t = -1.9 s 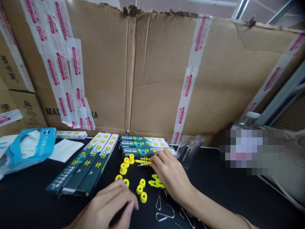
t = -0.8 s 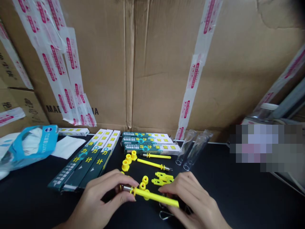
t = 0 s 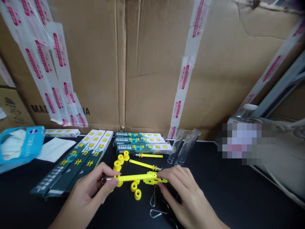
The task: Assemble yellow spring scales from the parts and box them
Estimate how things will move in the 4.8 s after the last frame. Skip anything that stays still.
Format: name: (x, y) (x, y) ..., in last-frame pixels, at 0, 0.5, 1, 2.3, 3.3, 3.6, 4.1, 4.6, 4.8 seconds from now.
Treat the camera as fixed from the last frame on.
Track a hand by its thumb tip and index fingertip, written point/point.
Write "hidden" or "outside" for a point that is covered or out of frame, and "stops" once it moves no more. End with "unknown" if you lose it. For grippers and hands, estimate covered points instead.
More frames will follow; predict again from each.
yellow rod with metal spring: (131, 178) (127, 179) (118, 202) (114, 196) (112, 190) (110, 184) (117, 196) (122, 203) (125, 213)
yellow plastic end cap: hidden hidden hidden hidden (127, 187) (129, 191) (144, 205) (144, 211) (140, 217)
left hand: (117, 178)/(116, 182) (118, 175)/(117, 178) (109, 169)/(111, 185) (106, 165)/(107, 183) (113, 173)/(104, 177) (112, 172)/(102, 173) (117, 189)/(106, 189) (123, 201)/(109, 199) (125, 213)/(118, 209)
right hand: (163, 182)/(156, 180) (169, 181)/(161, 178) (174, 198)/(158, 189) (161, 197)/(153, 194) (128, 194)/(124, 184) (134, 197)/(125, 191) (139, 216)/(144, 206) (132, 228)/(144, 212) outside/(138, 214)

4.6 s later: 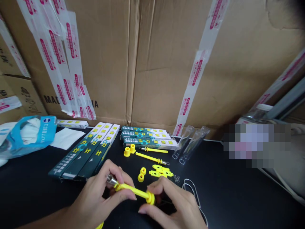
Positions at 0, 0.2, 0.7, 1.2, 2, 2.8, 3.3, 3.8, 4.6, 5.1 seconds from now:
yellow rod with metal spring: (131, 189) (133, 198) (121, 169) (121, 171) (126, 180) (127, 181) (132, 185) (121, 159) (121, 171) (125, 171)
yellow plastic end cap: (151, 198) (148, 202) (147, 196) (147, 190) (153, 180) (153, 180) (140, 185) (115, 164) (114, 176) (118, 173)
small steel wire hook: (170, 220) (170, 220) (170, 220) (170, 220) (170, 220) (170, 220) (170, 220) (170, 220) (166, 222) (163, 223)
left hand: (132, 188)/(119, 184) (133, 198)/(128, 194) (120, 159)/(112, 161) (119, 162)/(112, 163) (128, 177)/(108, 180) (127, 178)/(107, 181) (127, 181)/(133, 178) (111, 158)/(119, 159) (114, 170)/(122, 172) (125, 171)/(126, 175)
right hand: (140, 211)/(151, 199) (138, 226)/(145, 200) (147, 199)/(137, 188) (147, 193)/(140, 180) (153, 182)/(146, 175) (153, 182)/(151, 175) (140, 207)/(152, 171) outside (107, 203)/(107, 181) (160, 197)/(154, 196)

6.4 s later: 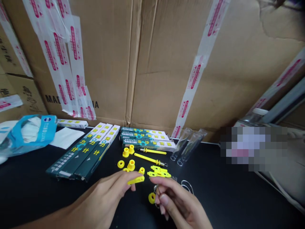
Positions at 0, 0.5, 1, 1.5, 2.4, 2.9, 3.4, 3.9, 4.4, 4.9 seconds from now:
yellow rod with metal spring: (131, 182) (132, 193) (132, 196) (133, 199) (130, 201) (133, 203) (131, 198) (135, 205) (132, 197) (131, 194)
small steel wire hook: hidden (151, 188) (151, 195) (145, 195) (143, 198) (141, 199) (141, 202) (142, 203) (141, 190) (141, 189)
left hand: (122, 188)/(144, 181) (135, 196)/(141, 201) (140, 199)/(142, 200) (139, 202)/(141, 205) (139, 204)/(135, 206) (139, 204)/(140, 202) (136, 198)/(127, 206) (133, 196)/(125, 212) (129, 191)/(127, 205) (127, 187)/(125, 205)

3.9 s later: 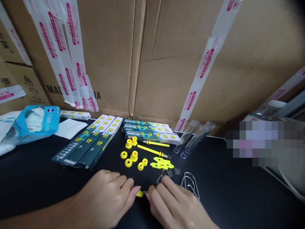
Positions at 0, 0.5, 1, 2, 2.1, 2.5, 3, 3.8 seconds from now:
yellow rod with metal spring: (138, 193) (135, 185) (134, 183) (133, 184) (132, 183) (134, 190) (133, 210) (127, 215)
small steel wire hook: (145, 192) (145, 180) (146, 179) (147, 180) (146, 182) (147, 188) (143, 205) (134, 219)
left hand: (136, 185)/(128, 199) (131, 180)/(130, 193) (129, 177)/(128, 192) (129, 176)/(127, 195) (128, 175)/(127, 192) (130, 181)/(127, 197) (133, 185)/(124, 204) (133, 190)/(125, 211)
right hand: (153, 192)/(151, 199) (154, 185)/(152, 193) (156, 185)/(151, 192) (158, 184)/(152, 192) (158, 184)/(152, 192) (158, 183)/(153, 187) (154, 196)/(147, 202) (143, 211)/(141, 216)

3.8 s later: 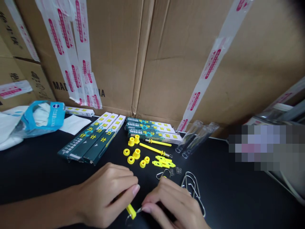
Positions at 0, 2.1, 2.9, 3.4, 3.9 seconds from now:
yellow rod with metal spring: (130, 209) (136, 214) (138, 215) (136, 211) (136, 212)
small steel wire hook: (137, 212) (132, 215) (133, 215) (130, 217) (129, 218)
left hand: (135, 186)/(127, 205) (138, 185)/(120, 211) (142, 184)/(120, 214) (137, 184)/(118, 210) (139, 181)/(122, 210)
right hand: (146, 205)/(144, 211) (150, 207)/outside (148, 209)/(154, 228) (146, 211)/(151, 226) (147, 208)/(148, 217)

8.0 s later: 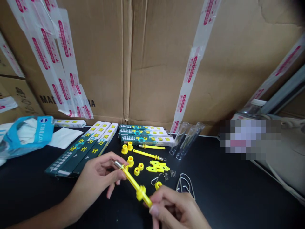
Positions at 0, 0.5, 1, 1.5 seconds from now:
yellow rod with metal spring: (133, 182) (130, 187) (118, 193) (120, 197)
yellow plastic end cap: (141, 193) (138, 219) (106, 227) (109, 224)
left hand: (129, 170)/(125, 167) (129, 164)/(132, 168) (135, 165)/(134, 175) (135, 175)/(133, 177)

